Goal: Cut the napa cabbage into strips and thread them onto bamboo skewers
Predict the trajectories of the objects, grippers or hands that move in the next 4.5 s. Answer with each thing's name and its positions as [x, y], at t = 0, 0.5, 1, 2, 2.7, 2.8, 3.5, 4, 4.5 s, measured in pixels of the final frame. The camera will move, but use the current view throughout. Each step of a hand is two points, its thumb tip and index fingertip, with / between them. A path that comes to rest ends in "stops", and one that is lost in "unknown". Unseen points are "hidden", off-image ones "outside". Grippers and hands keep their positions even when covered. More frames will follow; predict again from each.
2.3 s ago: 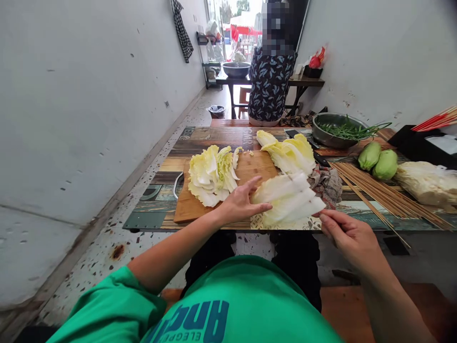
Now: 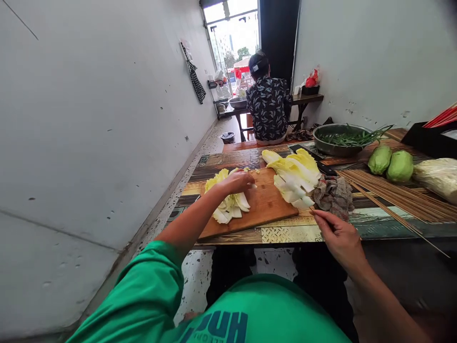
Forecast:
bamboo skewer of cabbage strips: [293, 190] [292, 177] [279, 192] [280, 194] [296, 194] [295, 202] [277, 221] stops
narrow white cabbage strip: hidden hidden [249, 185] [249, 185] [254, 184] [256, 179] [244, 186] [242, 200] [243, 200]
left hand: [249, 187]/[253, 189] [253, 186]/[262, 178] [279, 220]/[281, 207] [275, 222]/[272, 203] [256, 185]/[257, 188] [258, 183]/[258, 185] [250, 185]/[250, 188] [250, 189]/[252, 191] [251, 189]/[252, 194]
right hand: [314, 216]/[308, 212] [306, 211]/[300, 206] [297, 224]/[289, 218] [293, 223]/[288, 219] [326, 223]/[319, 218] [325, 229]/[320, 223] [312, 239]/[306, 231] [308, 240]/[301, 233] [307, 238]/[301, 232]

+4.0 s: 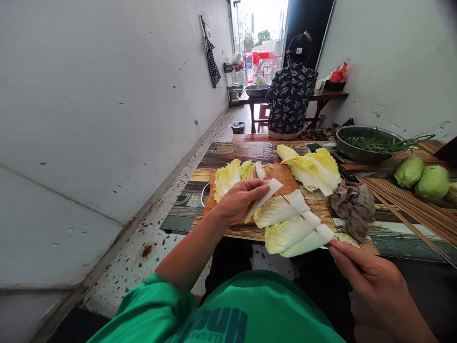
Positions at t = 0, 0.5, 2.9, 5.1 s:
bamboo skewer of cabbage strips: [294, 225] [295, 224] [334, 155] [233, 154]
left hand: [275, 187]/[272, 189] [276, 187]/[272, 192] [267, 252]/[244, 257] [253, 272]/[247, 275]
right hand: [331, 251]/[321, 241] [330, 250]/[321, 241] [346, 183]/[339, 183] unknown

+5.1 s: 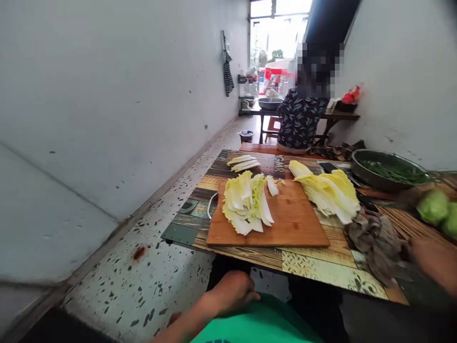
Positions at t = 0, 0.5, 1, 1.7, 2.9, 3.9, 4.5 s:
thin bamboo skewer: hidden hidden [357, 260] [335, 271] [350, 298] [352, 290] [364, 304]
long pale cabbage strip: hidden hidden hidden [266, 199] [276, 280] [278, 267] [291, 270]
left hand: [259, 301]/[251, 304] [252, 297]/[257, 305] [279, 238]/[278, 235] [280, 216]/[276, 222] [287, 244]/[293, 250] [291, 241]/[289, 241] [308, 259]/[301, 264]

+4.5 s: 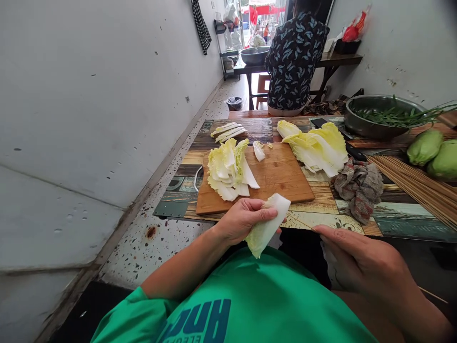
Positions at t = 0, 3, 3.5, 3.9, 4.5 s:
thin bamboo skewer: [336, 242] [350, 230] [333, 231] [327, 230] [332, 236]
long pale cabbage strip: [268, 223] [320, 220] [310, 223] [304, 223] [308, 233]
short cabbage strip: [258, 151] hidden [271, 199] [268, 201] [274, 203]
right hand: [326, 242]/[309, 230] [348, 233]/[339, 227] [334, 236]/[323, 227] [329, 235]/[317, 227] [334, 240]/[322, 233]

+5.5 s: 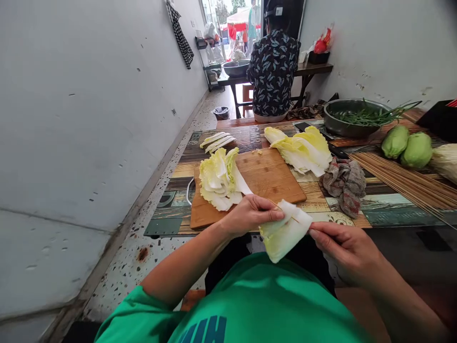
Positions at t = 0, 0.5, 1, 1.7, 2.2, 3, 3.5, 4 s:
thin bamboo skewer: [313, 230] [304, 223] [324, 217] [326, 221] [325, 228] [326, 227] [326, 228] [331, 235]
long pale cabbage strip: [291, 236] [285, 232] [305, 220] [307, 220] [304, 230] [306, 230] [306, 231] [309, 242]
short cabbage strip: [281, 215] [277, 216] [295, 205] [297, 208] [290, 215] [292, 215] [293, 216] [296, 226]
tapered cabbage strip: [241, 182] [241, 182] [244, 186] [254, 175] [265, 208] [270, 210] [269, 213] [272, 215]
left hand: [288, 213]/[283, 219] [289, 214]/[282, 219] [253, 187]/[258, 184] [257, 180]/[259, 182] [270, 189]/[269, 194] [277, 197]/[275, 198] [277, 197]/[276, 200] [285, 208]/[281, 213]
right hand: [310, 230]/[297, 229] [302, 225]/[289, 223] [319, 221]/[312, 220] [327, 224]/[317, 218] [325, 230]/[313, 227] [326, 230]/[315, 228] [327, 232]/[316, 229] [330, 240]/[317, 236]

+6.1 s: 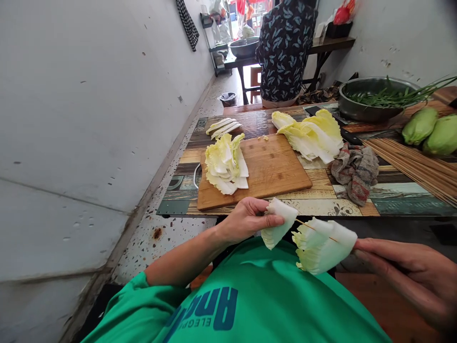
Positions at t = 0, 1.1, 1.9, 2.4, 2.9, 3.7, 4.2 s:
thin bamboo skewer: [353, 249] hidden [323, 234] [315, 166] [304, 192] [301, 191] [293, 190]
long pale cabbage strip: [334, 249] hidden [306, 241] [310, 148] [296, 168] stops
short cabbage strip: [314, 238] hidden [291, 232] [296, 142] [287, 165] stops
tapered cabbage strip: [279, 221] [279, 239] [271, 227] [280, 133] [275, 156] stops
left hand: [288, 222]/[287, 224] [288, 245]/[279, 252] [283, 224]/[282, 228] [262, 181]/[258, 152] [286, 199]/[283, 176] [285, 197]/[282, 179] [283, 196]/[281, 178]

